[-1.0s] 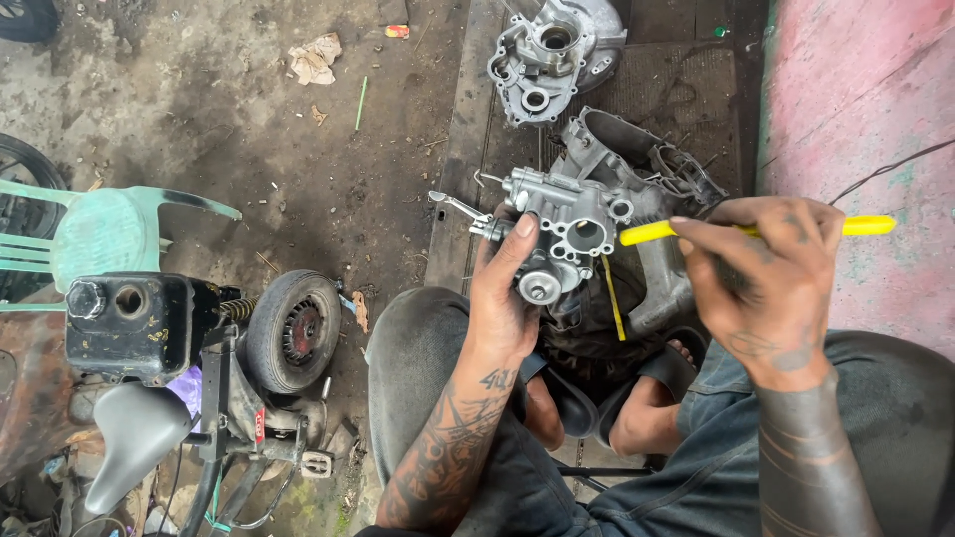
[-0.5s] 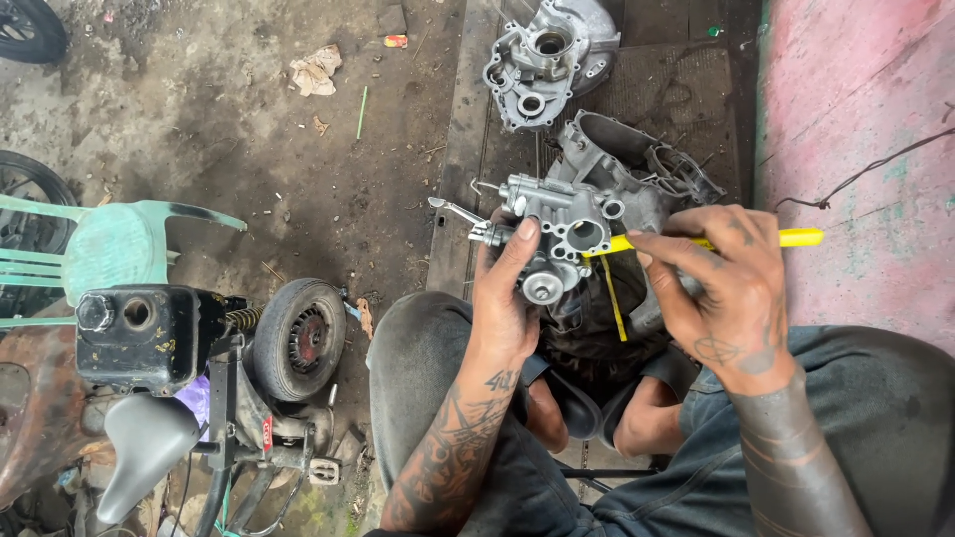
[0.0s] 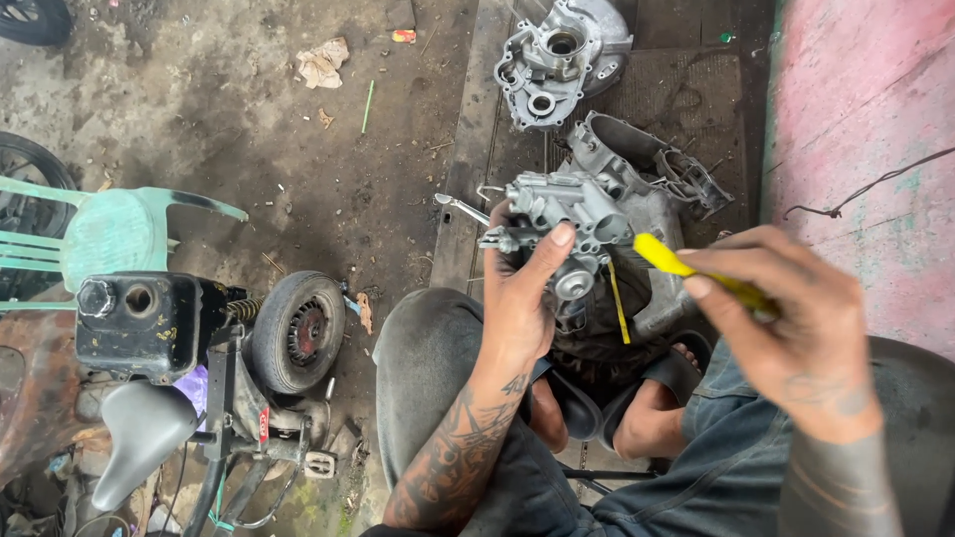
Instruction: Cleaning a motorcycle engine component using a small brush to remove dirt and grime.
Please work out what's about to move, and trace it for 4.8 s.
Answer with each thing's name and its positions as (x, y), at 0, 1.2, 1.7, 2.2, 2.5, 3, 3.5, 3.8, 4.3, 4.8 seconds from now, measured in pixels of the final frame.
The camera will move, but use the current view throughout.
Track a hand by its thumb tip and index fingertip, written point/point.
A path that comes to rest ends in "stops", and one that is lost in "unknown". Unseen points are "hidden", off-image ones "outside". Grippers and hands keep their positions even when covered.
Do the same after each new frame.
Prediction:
silver metal carburetor: (564, 233) (578, 245) (598, 259) (587, 262) (578, 258) (596, 266) (628, 285) (623, 280) stops
yellow toothbrush: (719, 280) (775, 240) (779, 238) (792, 246) (813, 245) (856, 220) (751, 250) (739, 255) (772, 261) (772, 256)
left hand: (563, 231)/(531, 200) (579, 233)/(551, 206) (572, 239)/(537, 224) (554, 246)/(526, 224) (542, 231)/(523, 214) (565, 248)/(572, 208) (622, 276)/(614, 226) (617, 268)/(603, 224) (614, 274)/(602, 229) (608, 268)/(594, 224)
right hand: (687, 279)/(683, 255) (700, 246)/(695, 229) (716, 255)/(717, 251) (719, 254)/(719, 247) (731, 252)/(731, 243) (750, 238)/(748, 229) (706, 253)/(693, 235) (700, 256)/(689, 237) (707, 267)/(695, 249) (713, 260)/(697, 245)

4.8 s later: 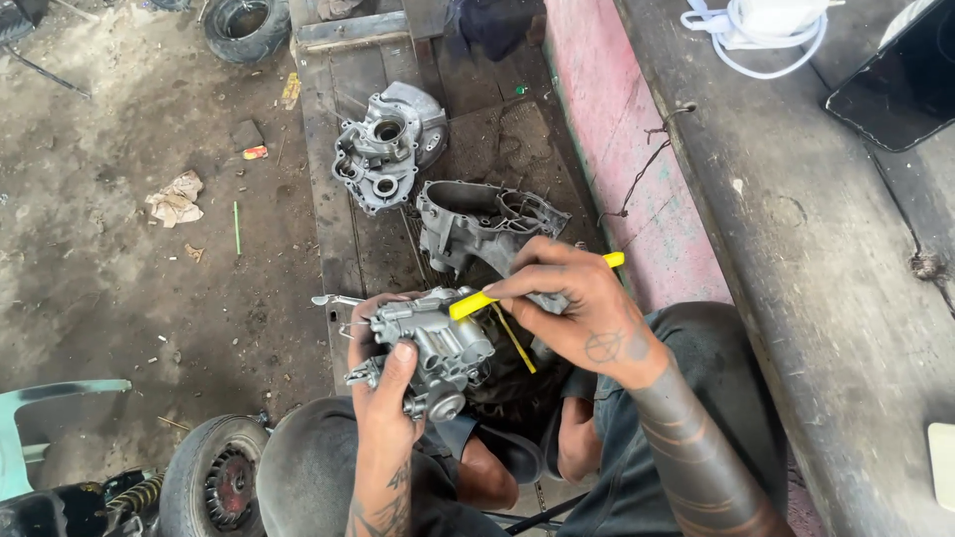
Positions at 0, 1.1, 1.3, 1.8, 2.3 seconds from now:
silver metal carburetor: (431, 348) (443, 356) (449, 356) (443, 355) (434, 356)
left hand: (410, 344)/(400, 304) (425, 347)/(411, 306) (430, 347)/(412, 305) (436, 347)/(414, 306) (435, 356)/(418, 309)

